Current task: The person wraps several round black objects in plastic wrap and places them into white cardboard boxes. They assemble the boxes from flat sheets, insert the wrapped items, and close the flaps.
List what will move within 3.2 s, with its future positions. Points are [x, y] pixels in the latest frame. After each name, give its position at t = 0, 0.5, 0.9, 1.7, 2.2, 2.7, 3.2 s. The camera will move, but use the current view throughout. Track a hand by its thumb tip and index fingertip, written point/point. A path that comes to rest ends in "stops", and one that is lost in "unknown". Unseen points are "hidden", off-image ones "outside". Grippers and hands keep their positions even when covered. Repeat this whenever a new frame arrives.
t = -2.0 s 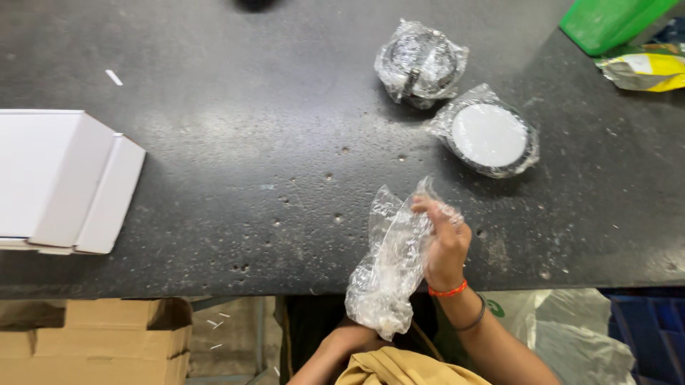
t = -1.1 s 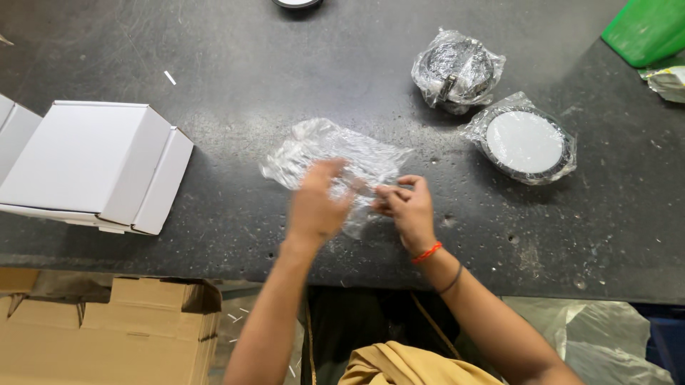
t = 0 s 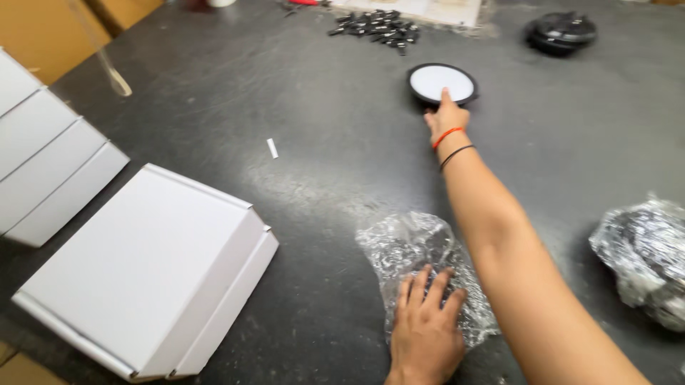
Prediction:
clear plastic bag: [417, 267] [403, 249] [437, 326] [463, 351] [443, 357] outside outside
round black light with white face: [442, 83] [527, 233] hidden [500, 346] [462, 342] outside outside
left hand: [449, 320]/[461, 291] [420, 281]/[434, 260] [494, 337]/[498, 310] outside outside outside outside
right hand: [444, 84]/[437, 95] [550, 236]/[552, 219] outside [454, 340]/[478, 299] [446, 377]/[453, 335] outside outside

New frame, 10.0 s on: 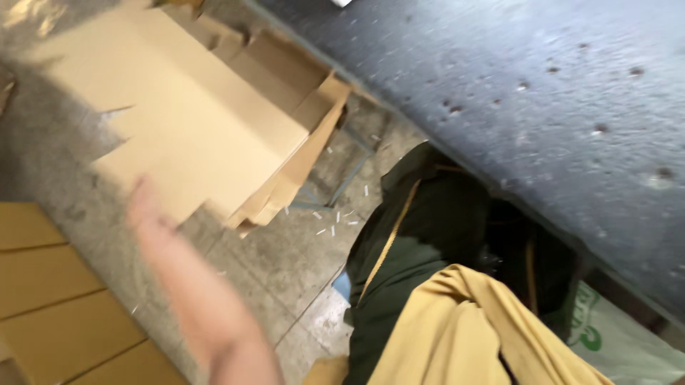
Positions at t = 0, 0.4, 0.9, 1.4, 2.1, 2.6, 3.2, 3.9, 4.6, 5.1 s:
white and brown folding cardboard box: [177, 112] [210, 113] [578, 92] [556, 98] [583, 100] [592, 107] [555, 111] [575, 94] [558, 122] [553, 112]
left hand: [138, 170]/[138, 164] [143, 198]/[130, 162] [413, 55]/[404, 33] [406, 72]/[389, 37] [548, 165]/[582, 112] [497, 112]/[496, 89] [456, 138]/[461, 100] [466, 110]/[481, 65] [492, 102]/[462, 51] [491, 76]/[471, 34]
right hand: [654, 240]/[665, 245] outside outside outside [593, 176]/[632, 117] [530, 203]/[544, 177] outside [494, 65]/[504, 58] [578, 106]/[572, 100] [684, 97]/outside

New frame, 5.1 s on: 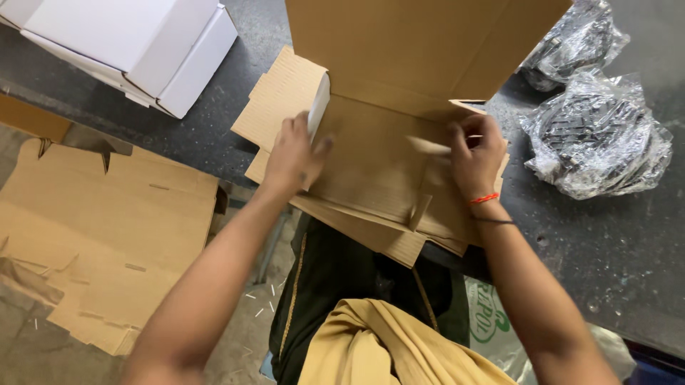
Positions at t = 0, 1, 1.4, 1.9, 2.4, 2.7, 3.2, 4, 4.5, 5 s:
clear plastic bag: [595, 135] [595, 135] [595, 135] [595, 135] [593, 135] [472, 142] [377, 148] hidden hidden hidden
round black light with white face: [595, 135] [595, 135] [595, 135] [595, 135] [593, 135] [472, 142] [377, 148] hidden hidden hidden
white and brown folding cardboard box: [380, 155] [368, 153] [359, 142] [372, 144] [377, 143] [384, 147] [388, 135] [381, 163] [384, 161] [398, 60]
left hand: [327, 140]/[301, 113] [433, 234]/[399, 210] [438, 205]/[412, 167] [403, 183]/[396, 157] [325, 173]/[312, 146] [332, 158]/[315, 126] [279, 33]/[256, 0] [373, 190]/[363, 133] [317, 210]/[310, 184] [293, 44]/[291, 60]
right hand: [455, 125]/[465, 128] [461, 138]/[472, 115] [408, 114]/[422, 86] [426, 137]/[444, 115] [562, 187]/[586, 156] [482, 193]/[490, 156] [520, 31]/outside [396, 203]/[404, 145] [443, 234]/[450, 208] [509, 25]/[530, 69]

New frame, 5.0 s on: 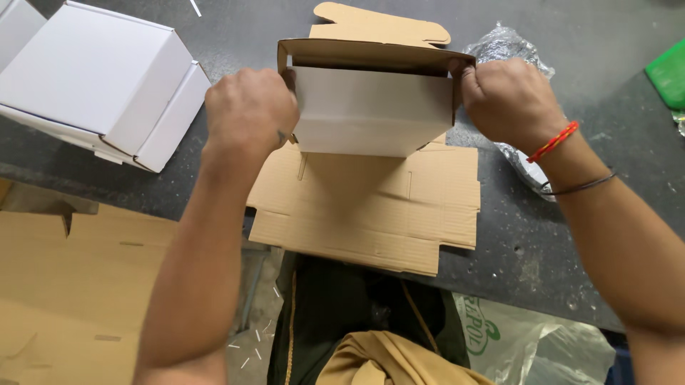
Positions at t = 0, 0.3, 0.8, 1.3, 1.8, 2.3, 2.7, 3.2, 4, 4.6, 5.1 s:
white and brown folding cardboard box: [371, 102] [368, 99] [351, 84] [387, 155] [78, 44] [49, 35] [71, 43] stops
white and brown folding cardboard box: [359, 187] [359, 187] [359, 187] [359, 187] [359, 187] [359, 187] [359, 187] [365, 160] [376, 158] [383, 164] [373, 183]
left hand: [272, 93]/[270, 107] [320, 105]/[292, 38] [328, 121]/[316, 97] [358, 162]/[384, 131] [125, 65]/[150, 42] [132, 69]/[139, 56] [232, 159]/[204, 138] [236, 197]/[221, 185] [310, 198]/[313, 184] [321, 187]/[328, 173] [320, 216]/[312, 186]
right hand: [461, 68]/[483, 101] [447, 82]/[474, 112] [403, 115]/[416, 88] [451, 182]/[458, 157] [474, 221]/[471, 217] [469, 224]/[465, 220] [454, 224]/[484, 208] [511, 187]/[505, 168] [445, 208]/[450, 191] [379, 256]/[381, 218] [344, 155]/[341, 157]

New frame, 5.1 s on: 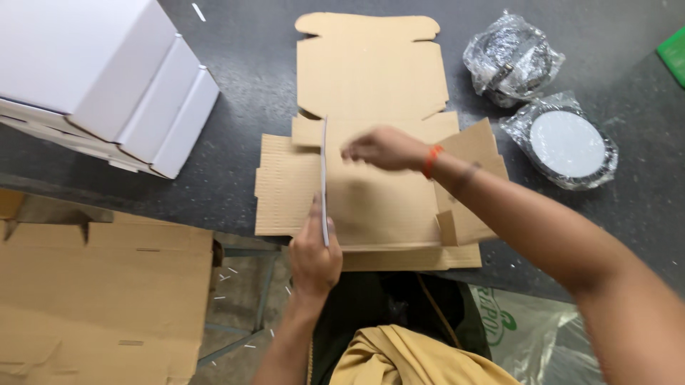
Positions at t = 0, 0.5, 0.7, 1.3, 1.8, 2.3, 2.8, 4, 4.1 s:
white and brown folding cardboard box: [380, 182] [388, 183] [393, 190] [395, 178] [385, 179] [376, 179] [377, 182] [381, 176] [381, 176]
left hand: [328, 218]/[318, 187] [325, 223]/[318, 198] [326, 213]/[319, 190] [358, 237]/[353, 183] [322, 147]/[318, 143] [442, 249]/[414, 234] [447, 250]/[416, 228] [401, 218]/[376, 190] [337, 198]/[319, 181]
right hand: [348, 155]/[346, 157] [338, 113]/[343, 126] [338, 133]/[349, 144] [346, 171]/[343, 165] [423, 163]/[423, 153] [430, 162]/[435, 155] [466, 159]/[504, 131] [494, 154]/[511, 124] [528, 167]/[548, 132]

